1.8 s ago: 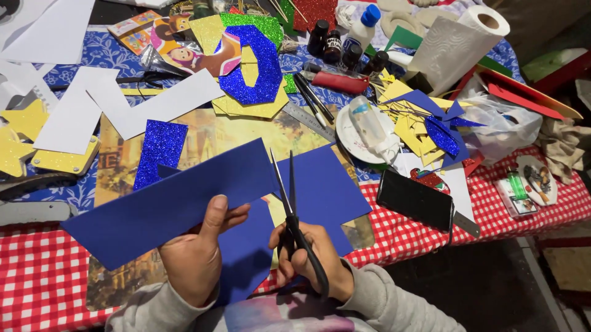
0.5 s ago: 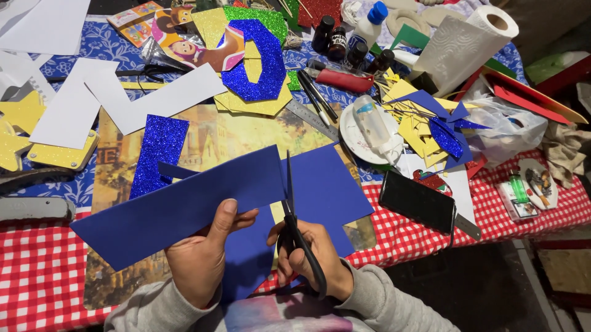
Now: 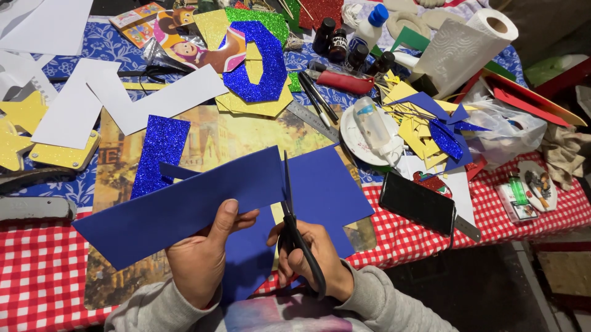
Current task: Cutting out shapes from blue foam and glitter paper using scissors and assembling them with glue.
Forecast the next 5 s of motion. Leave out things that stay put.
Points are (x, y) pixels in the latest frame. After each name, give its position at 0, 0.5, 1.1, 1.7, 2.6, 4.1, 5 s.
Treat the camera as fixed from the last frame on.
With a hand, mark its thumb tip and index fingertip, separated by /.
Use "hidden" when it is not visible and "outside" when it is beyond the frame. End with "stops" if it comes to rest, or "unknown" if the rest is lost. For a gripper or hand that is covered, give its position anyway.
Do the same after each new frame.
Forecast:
black-handled scissors: (290, 219) (288, 219) (294, 216) (297, 217) (350, 188) (453, 122) (372, 178)
rectangular blue glitter foam strip: (181, 207) (178, 207) (187, 207) (194, 209) (158, 186) (171, 117) (143, 130)
irregular blue foam offcut sheet: (325, 187) (325, 187) (325, 187) (325, 187) (325, 187) (325, 187) (270, 69)
octagonal blue glitter foam piece: (248, 254) (248, 254) (248, 254) (248, 254) (248, 254) (248, 254) (232, 192)
thin blue foam sliver: hidden hidden hidden (297, 188) (297, 188) (431, 154) hidden
left hand: (231, 205)/(232, 196) (229, 205)/(230, 195) (235, 207)/(236, 199) (238, 211)/(240, 203) (203, 195)/(210, 195) (188, 138)/(150, 104) (212, 105)/(221, 96)
right hand: (299, 256)/(271, 245) (288, 255)/(273, 245) (288, 249)/(276, 246) (295, 249)/(280, 246) (321, 203)/(321, 202) (439, 142)/(461, 129) (351, 199)/(351, 181)

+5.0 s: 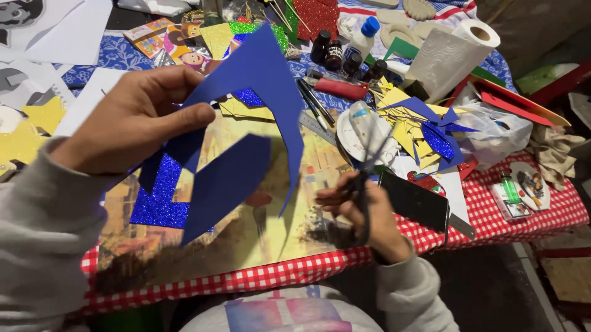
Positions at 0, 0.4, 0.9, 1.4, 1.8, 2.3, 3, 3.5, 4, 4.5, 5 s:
black-handled scissors: (362, 180) (312, 214) (307, 220) (326, 207) (315, 203) (347, 198) (344, 123) (325, 266) (300, 262) (286, 250) (285, 252)
rectangular blue glitter foam strip: (149, 136) (129, 145) stops
irregular blue foam offcut sheet: (259, 78) (229, 96) (223, 155) (253, 153) (256, 147) (248, 143) (250, 154) (239, 167) (252, 171) stops
octagonal blue glitter foam piece: (226, 186) (243, 211) (272, 202) (248, 242) (239, 253) (279, 208) (316, 191) (280, 172) (287, 182) (289, 175) (298, 179)
left hand: (209, 112)/(218, 104) (207, 127)/(219, 122) (211, 133)/(219, 127) (253, 262)/(276, 181) (247, 213)/(254, 189) (238, 191)/(210, 142) (260, 198)/(257, 191) (257, 211)/(261, 186) (264, 222)/(273, 195) (269, 224)/(273, 199) (269, 227)/(276, 203)
right hand: (342, 200)/(343, 183) (277, 256)/(293, 191) (290, 213)/(308, 202) (292, 234)/(308, 215) (283, 237)/(299, 220) (321, 218)/(332, 193) (344, 171)/(330, 135) (337, 310)/(315, 290) (299, 300)/(290, 290) (288, 283)/(278, 274) (281, 287)/(278, 279)

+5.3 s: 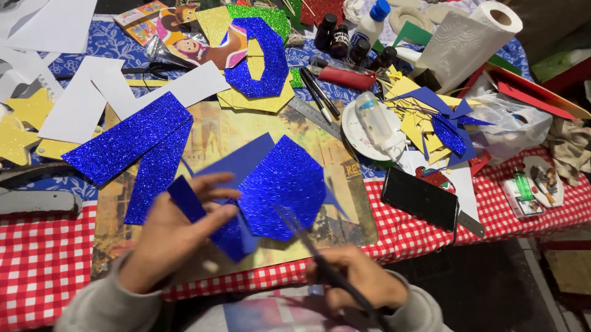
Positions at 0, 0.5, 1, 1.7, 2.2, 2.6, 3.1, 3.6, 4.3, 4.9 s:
black-handled scissors: (320, 262) (362, 233) (357, 225) (373, 157) (362, 91) (403, 124) (332, 170) (332, 168) stops
irregular blue foam offcut sheet: (240, 161) (233, 152) (280, 192) stops
octagonal blue glitter foam piece: (280, 189) (280, 189) (268, 187) (249, 92) (277, 120) (256, 116) (258, 116) stops
left hand: (232, 212)/(230, 180) (222, 162)/(219, 149) (255, 181)/(246, 157) (261, 145)/(261, 128) (197, 138)/(249, 155) (233, 157)/(229, 138) (236, 166)/(231, 149) (240, 166)/(233, 148) (241, 168)/(236, 150) (241, 168)/(236, 155)
right hand: (325, 298)/(315, 279) (349, 261)/(346, 241) (343, 254)/(341, 235) (328, 182)/(326, 157) (333, 131)/(343, 109) (361, 144)/(359, 137) (336, 200)/(305, 186) (335, 196)/(305, 186) (334, 195)/(306, 185) (320, 191)/(307, 190)

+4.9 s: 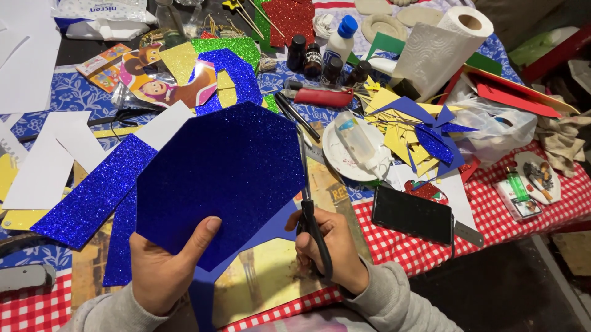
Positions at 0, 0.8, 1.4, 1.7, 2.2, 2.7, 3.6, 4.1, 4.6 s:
black-handled scissors: (307, 206) (330, 190) (363, 201) (321, 222) (291, 253) (290, 251) (289, 252) (298, 257) (293, 255)
octagonal blue glitter foam piece: (221, 180) (249, 249) (248, 193) (208, 162) (216, 169) (220, 169) (217, 171) (238, 152) (257, 182)
left hand: (213, 225)/(206, 211) (217, 230)/(219, 195) (238, 240)/(238, 208) (200, 216)/(200, 194) (202, 221)/(202, 195) (205, 222)/(205, 197) (202, 223)/(200, 191) (208, 225)/(210, 208) (215, 245)/(221, 222)
right hand: (299, 239)/(289, 231) (301, 230)/(306, 206) (311, 206)/(327, 193) (324, 250)/(300, 236) (296, 290)/(279, 274) (294, 287)/(278, 275) (284, 290)/(285, 278) (315, 293)/(289, 285) (317, 291)/(287, 286)

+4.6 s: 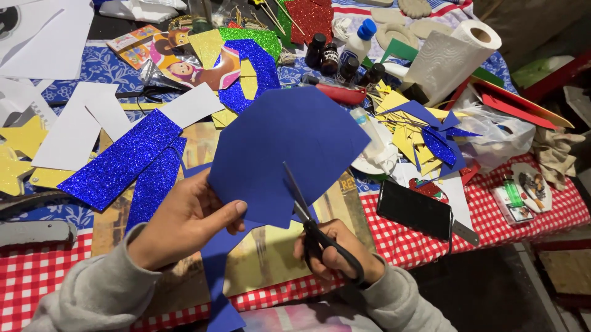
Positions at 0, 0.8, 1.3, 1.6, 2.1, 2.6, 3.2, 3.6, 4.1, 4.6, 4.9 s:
octagonal blue glitter foam piece: (284, 155) (277, 154) (280, 156) (278, 156) (300, 165) (301, 171) (299, 173) (298, 173) (294, 174) (292, 174) (293, 179)
left hand: (242, 207)/(247, 189) (241, 212)/(245, 191) (257, 216)/(257, 200) (255, 216)/(258, 198) (242, 204)/(248, 181) (247, 198)/(242, 186) (246, 198)/(244, 186) (247, 198)/(239, 188) (247, 199)/(243, 188) (248, 201)/(245, 189) (249, 205)/(242, 194)
right hand: (334, 255)/(300, 257) (333, 253)/(293, 257) (322, 248)/(289, 242) (318, 247)/(292, 245) (343, 265)/(311, 263) (333, 266)/(307, 262) (333, 263)/(306, 261) (333, 265)/(307, 264) (327, 266)/(307, 258) (322, 269)/(307, 258) (323, 270)/(309, 259)

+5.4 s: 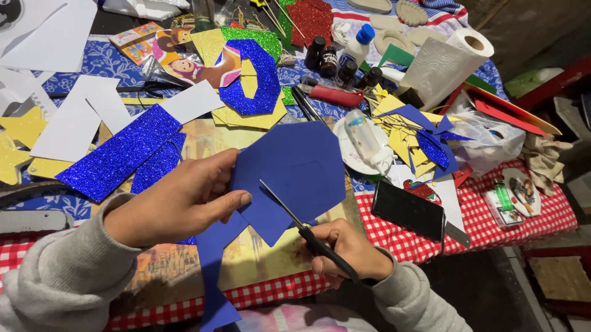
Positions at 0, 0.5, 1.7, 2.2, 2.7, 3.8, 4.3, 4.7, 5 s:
black-handled scissors: (306, 232) (304, 233) (304, 243) (313, 260) (294, 253) (288, 253) (286, 257) (289, 264) (292, 265)
octagonal blue glitter foam piece: (288, 177) (280, 182) (286, 186) (304, 184) (299, 173) (298, 175) (291, 178) (291, 182) (292, 183)
left hand: (249, 201)/(251, 187) (250, 202)/(264, 175) (253, 191)/(260, 177) (267, 203)/(265, 177) (271, 216)/(252, 181) (270, 216)/(253, 182) (260, 207)/(257, 193) (261, 202)/(258, 199) (263, 205)/(261, 202)
right hand: (312, 265)/(303, 254) (305, 269)/(302, 256) (314, 272)/(304, 271) (293, 276)/(287, 263) (279, 271)/(270, 265) (273, 264)/(271, 265) (270, 265)/(270, 261) (272, 271)/(269, 266) (271, 269)/(267, 265)

